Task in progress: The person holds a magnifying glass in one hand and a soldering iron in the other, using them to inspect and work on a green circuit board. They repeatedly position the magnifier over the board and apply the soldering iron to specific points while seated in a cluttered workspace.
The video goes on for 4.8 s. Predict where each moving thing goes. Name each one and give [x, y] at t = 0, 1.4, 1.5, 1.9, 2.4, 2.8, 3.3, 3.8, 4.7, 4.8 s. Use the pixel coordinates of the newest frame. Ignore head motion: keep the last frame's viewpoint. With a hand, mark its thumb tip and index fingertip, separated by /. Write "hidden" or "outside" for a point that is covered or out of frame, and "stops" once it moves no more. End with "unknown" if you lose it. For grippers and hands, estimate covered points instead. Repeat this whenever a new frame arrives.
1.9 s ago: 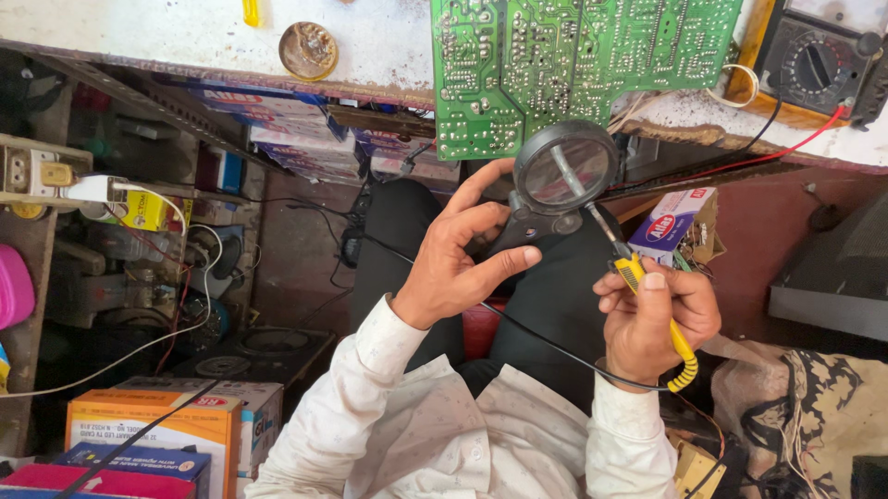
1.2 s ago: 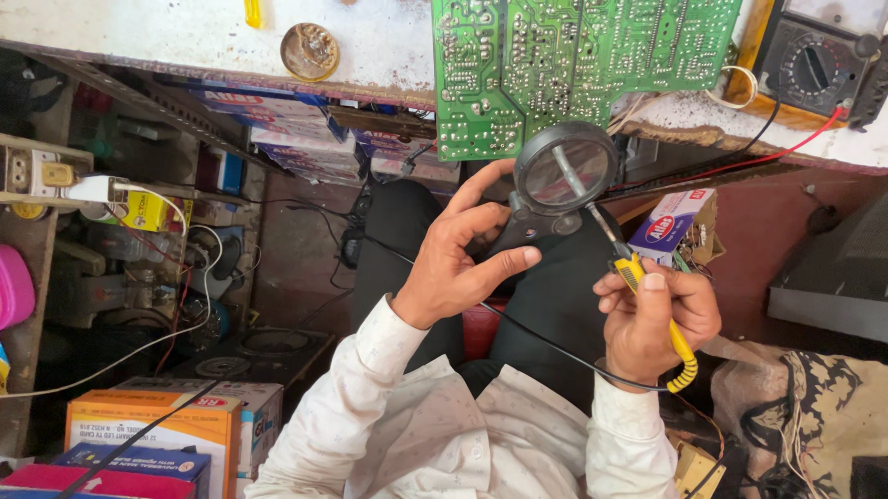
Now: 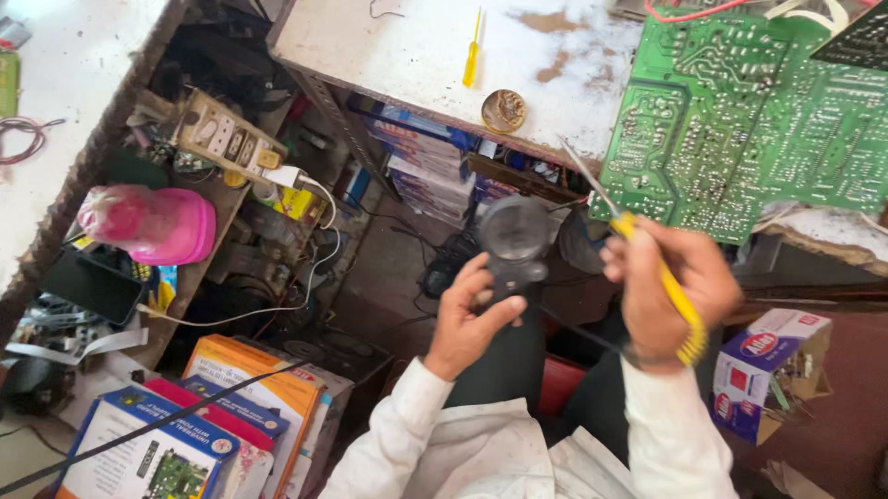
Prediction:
black magnifying glass: [513, 252] [622, 227] [621, 227] [622, 229] stops
yellow soldering iron: [638, 244] [700, 309] [701, 311] [703, 312] [701, 312] [695, 314] stops
left hand: [519, 304]/[517, 285] [606, 283]/[580, 265] stops
right hand: [645, 239]/[644, 233] [724, 311]/[717, 306] [726, 314]/[717, 308] [731, 312]/[718, 307] [728, 312]/[715, 309] [719, 317]/[710, 313] [713, 324]/[710, 319] stops

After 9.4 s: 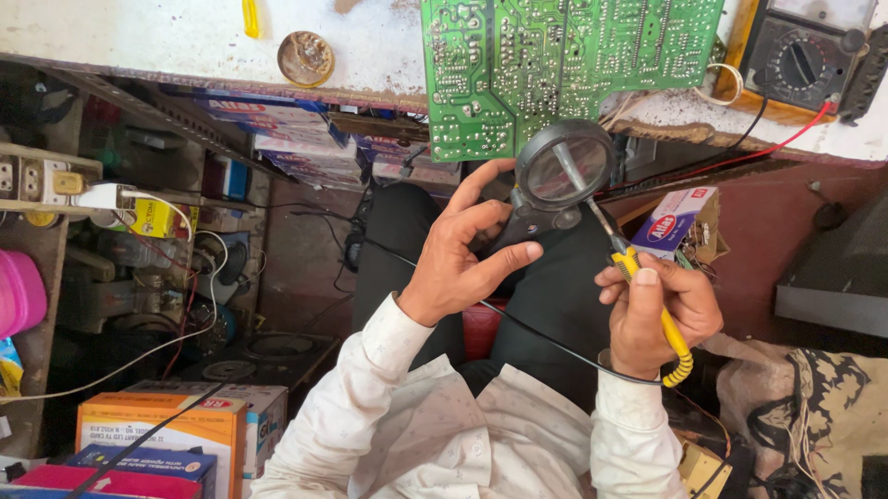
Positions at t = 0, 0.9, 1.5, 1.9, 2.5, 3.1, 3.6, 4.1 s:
black magnifying glass: [552, 189] [548, 188] [544, 186] [545, 184] [546, 186] [546, 185] [544, 184] [535, 176]

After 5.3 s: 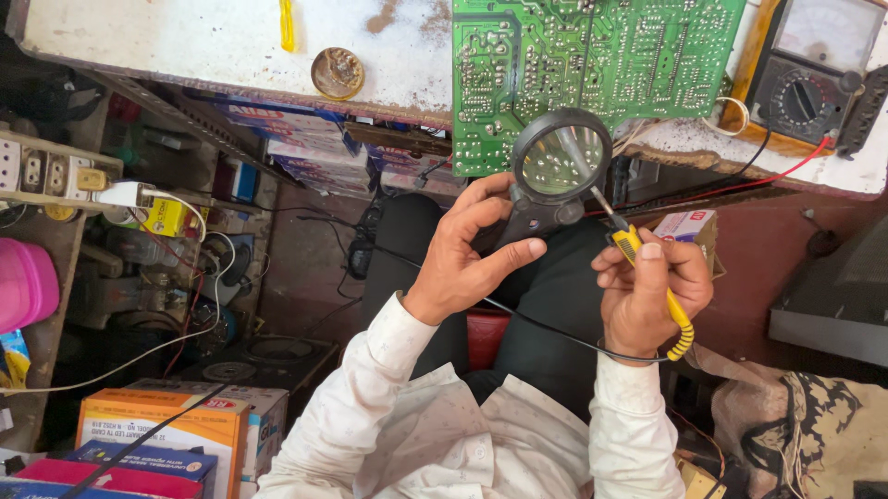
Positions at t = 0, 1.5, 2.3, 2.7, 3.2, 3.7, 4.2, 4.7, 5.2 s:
right hand: [654, 247]/[648, 243] [658, 249]/[650, 251] [655, 249]/[646, 249] [657, 251]/[649, 249] [649, 256]/[642, 254] [645, 254]/[640, 253] [664, 261]/[657, 260] [657, 257]/[650, 255] [652, 257]/[647, 255]

